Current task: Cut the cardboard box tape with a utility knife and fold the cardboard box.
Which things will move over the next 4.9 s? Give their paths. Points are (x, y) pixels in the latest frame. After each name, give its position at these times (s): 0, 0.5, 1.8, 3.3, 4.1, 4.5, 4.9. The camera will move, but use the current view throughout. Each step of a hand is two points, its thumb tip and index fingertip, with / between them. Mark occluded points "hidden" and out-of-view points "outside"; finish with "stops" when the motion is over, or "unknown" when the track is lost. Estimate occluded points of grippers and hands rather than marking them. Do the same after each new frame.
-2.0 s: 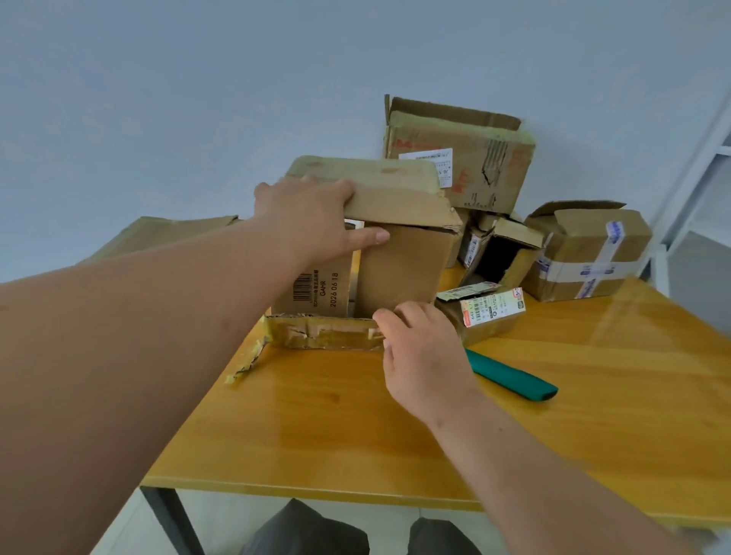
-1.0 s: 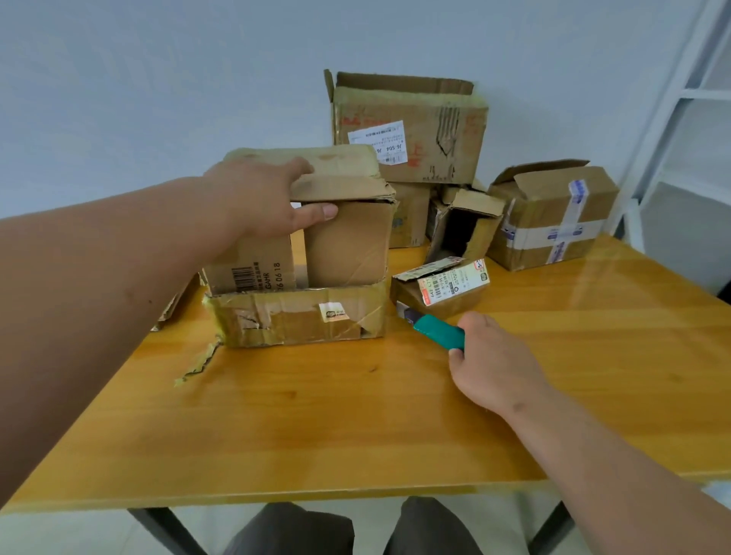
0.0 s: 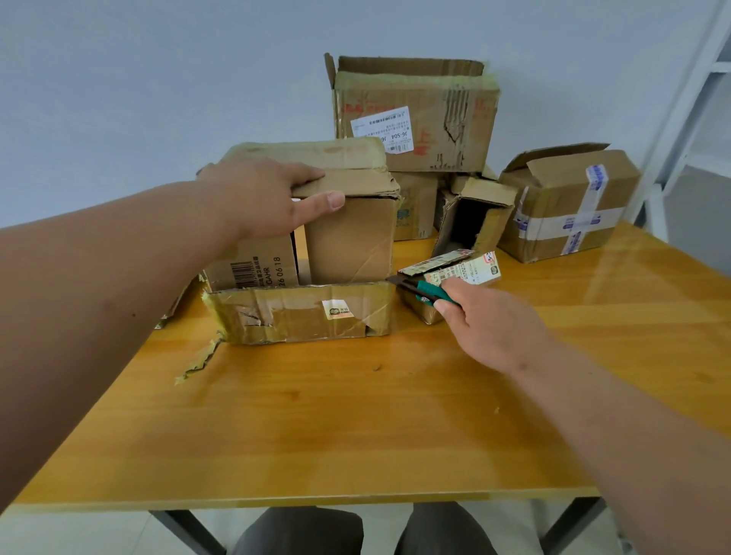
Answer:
large cardboard box with black Chinese print: (306, 240) (305, 247) (286, 266) (249, 279) (271, 310) (270, 317) (280, 321)
green utility knife: (440, 296) (457, 312) (438, 384) stops
left hand: (344, 195)/(319, 172) (341, 192)/(318, 169) (240, 250)/(280, 173) (111, 308)/(150, 225) (214, 325)/(208, 307) (267, 378)/(244, 320) (270, 380)/(254, 315)
right hand: (432, 298)/(439, 302) (450, 312)/(462, 319) (287, 236)/(411, 185) (290, 283)/(269, 254) (325, 368)/(323, 330) (337, 363)/(331, 330) (393, 332)/(411, 287)

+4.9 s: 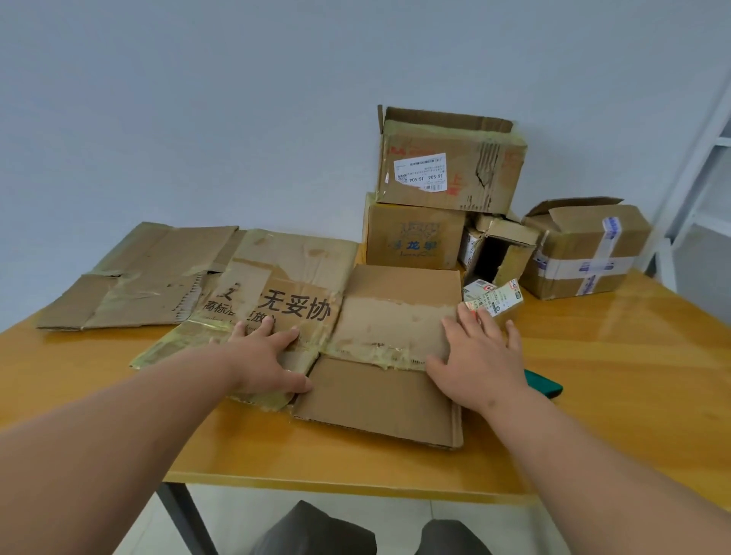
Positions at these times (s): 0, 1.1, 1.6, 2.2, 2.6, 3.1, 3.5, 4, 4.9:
large cardboard box with black Chinese print: (326, 330) (356, 346) (361, 347) (360, 355) (362, 342) (314, 338) (300, 348) (295, 342) (303, 365)
left hand: (314, 381)/(299, 323) (347, 392)/(329, 330) (352, 398)/(331, 335) (336, 380)/(312, 331) (334, 314)/(309, 308) (303, 310)/(286, 283) (304, 350)/(281, 310) (299, 345)/(283, 311) (221, 321)/(213, 304)
right hand: (426, 348)/(442, 310) (427, 362)/(432, 331) (384, 393)/(383, 355) (476, 430)/(414, 372) (462, 373)/(438, 346) (309, 386)/(318, 386) (343, 382)/(355, 341) (334, 340)/(346, 313) (386, 326)/(394, 327)

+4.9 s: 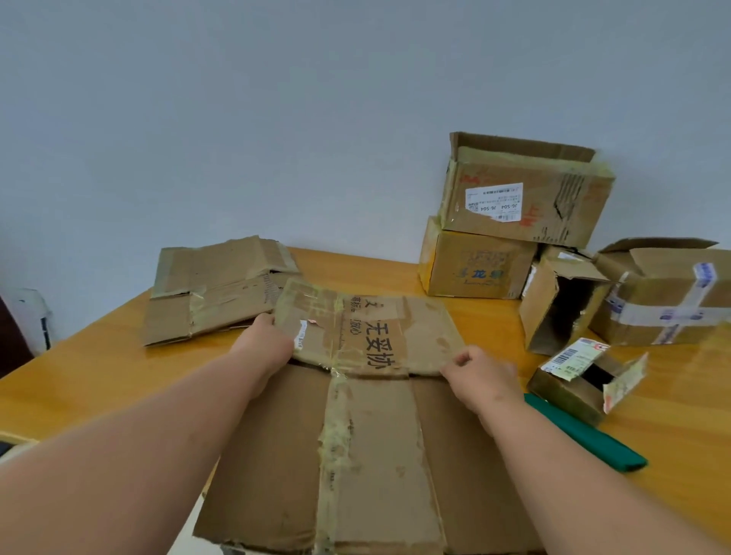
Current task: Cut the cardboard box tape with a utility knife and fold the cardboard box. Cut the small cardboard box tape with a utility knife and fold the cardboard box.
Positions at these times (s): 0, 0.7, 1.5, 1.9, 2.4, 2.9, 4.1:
large cardboard box with black Chinese print: (368, 400) (270, 323) (247, 319) (272, 311) (270, 294) (262, 278) (262, 278)
small cardboard box with shipping label: (586, 381) (586, 381) (586, 381) (586, 381) (586, 381) (586, 381) (457, 361)
left hand: (283, 339)/(274, 320) (178, 248)/(175, 251) (219, 274)/(205, 267) (265, 267)/(269, 257) (336, 257)/(328, 238) (494, 306)/(475, 278) (408, 349)/(460, 311)
right hand: (444, 361)/(452, 361) (338, 281)/(346, 261) (295, 281)/(310, 277) (281, 284)/(297, 263) (379, 278)/(375, 270) (608, 320)/(633, 298) (515, 347)/(510, 315)

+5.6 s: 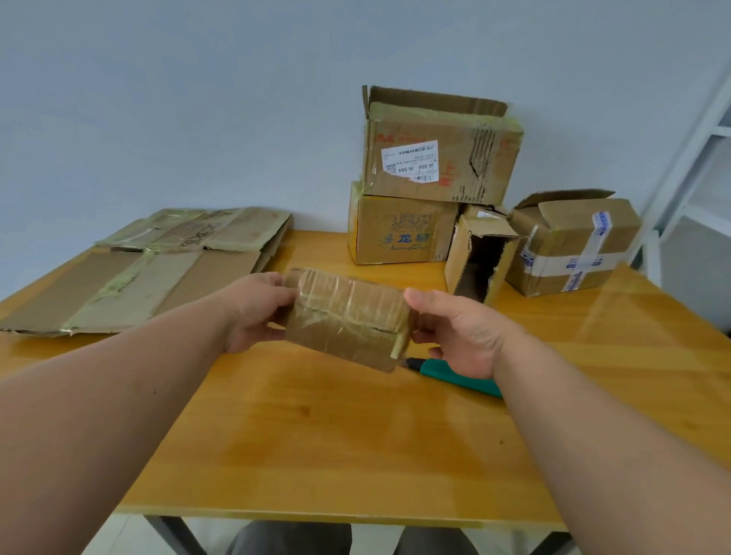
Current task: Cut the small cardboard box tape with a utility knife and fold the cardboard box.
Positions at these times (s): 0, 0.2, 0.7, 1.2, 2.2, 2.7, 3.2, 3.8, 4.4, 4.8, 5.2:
green utility knife: (459, 377) (459, 377) (443, 372) (476, 342) (453, 390) (451, 379) (447, 381) (476, 397) (407, 329) (322, 335) (301, 332)
small cardboard box with shipping label: (348, 319) (345, 346) (351, 345) (356, 343) (359, 345) (358, 346) (360, 349) (352, 350) (333, 357) (331, 361) (324, 364)
left hand: (308, 297)/(312, 296) (290, 323)/(279, 295) (360, 381)/(354, 297) (365, 387)/(357, 306) (378, 385)/(362, 299) (375, 386)/(365, 298) (375, 390)/(368, 302) (357, 377)/(355, 298) (312, 383)/(322, 312) (316, 381)/(310, 317) (314, 376)/(308, 318)
right hand: (393, 301)/(388, 312) (383, 310)/(402, 332) (437, 338)/(435, 332) (453, 341)/(464, 326) (421, 339)/(409, 349) (418, 335)/(407, 348) (418, 360)/(407, 359) (441, 353)/(430, 355) (395, 321)/(377, 312) (337, 324)/(324, 333) (319, 316)/(313, 333)

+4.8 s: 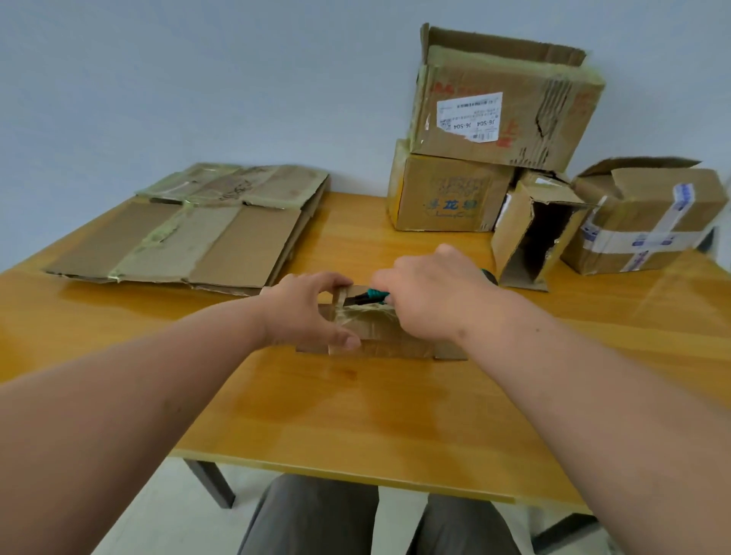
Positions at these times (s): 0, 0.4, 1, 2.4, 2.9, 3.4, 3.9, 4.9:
green utility knife: (383, 295) (360, 291) (401, 305) (482, 338) (525, 327) (545, 359) (550, 365) (587, 391)
small cardboard box with shipping label: (377, 326) (368, 328) (379, 327) (405, 325) (410, 326) stops
left hand: (365, 345)/(356, 279) (362, 339)/(354, 281) (362, 337)/(354, 283) (373, 327)/(375, 293) (422, 344)/(421, 275) (427, 356)/(427, 282) stops
right hand: (389, 287)/(374, 296) (372, 278)/(364, 295) (412, 285)/(400, 305) (440, 294)/(439, 298) (486, 289)/(480, 293) (492, 329)/(481, 314) (490, 334)/(477, 321) (504, 356)/(487, 345)

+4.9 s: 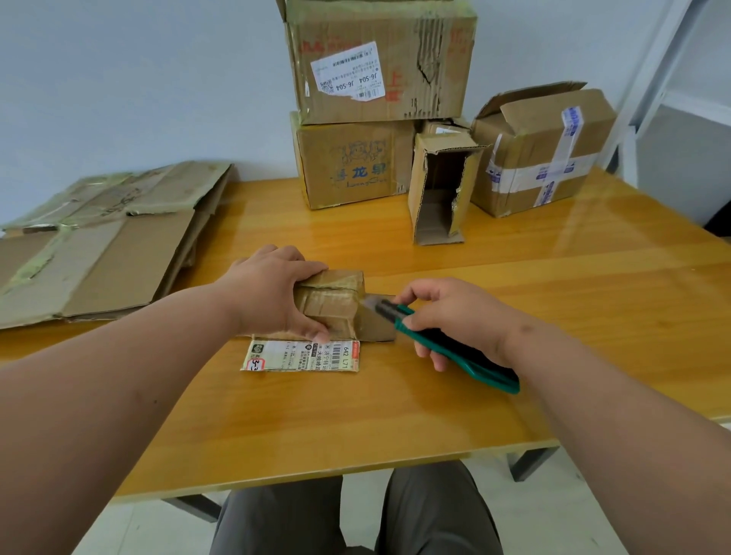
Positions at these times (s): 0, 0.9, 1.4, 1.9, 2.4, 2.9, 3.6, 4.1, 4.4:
green utility knife: (445, 346) (423, 269) stops
small cardboard box with shipping label: (320, 310) (305, 326) (301, 325) (301, 327) (308, 332) (305, 343) (309, 325) (315, 316) (311, 315)
left hand: (335, 340)/(330, 263) (316, 270)/(315, 274) (279, 251)/(291, 239) (307, 282)/(297, 270) (292, 306)/(289, 280) (306, 294)/(297, 287) (315, 358)/(314, 316) (295, 339)/(301, 332) (294, 332)/(291, 280)
right hand: (409, 319)/(393, 311) (329, 298)/(353, 252) (333, 304)/(298, 291) (337, 316)/(318, 305) (345, 272)/(348, 284) (304, 308)/(349, 305) (348, 285)/(346, 297) (386, 290)/(379, 289) (359, 294)/(354, 288)

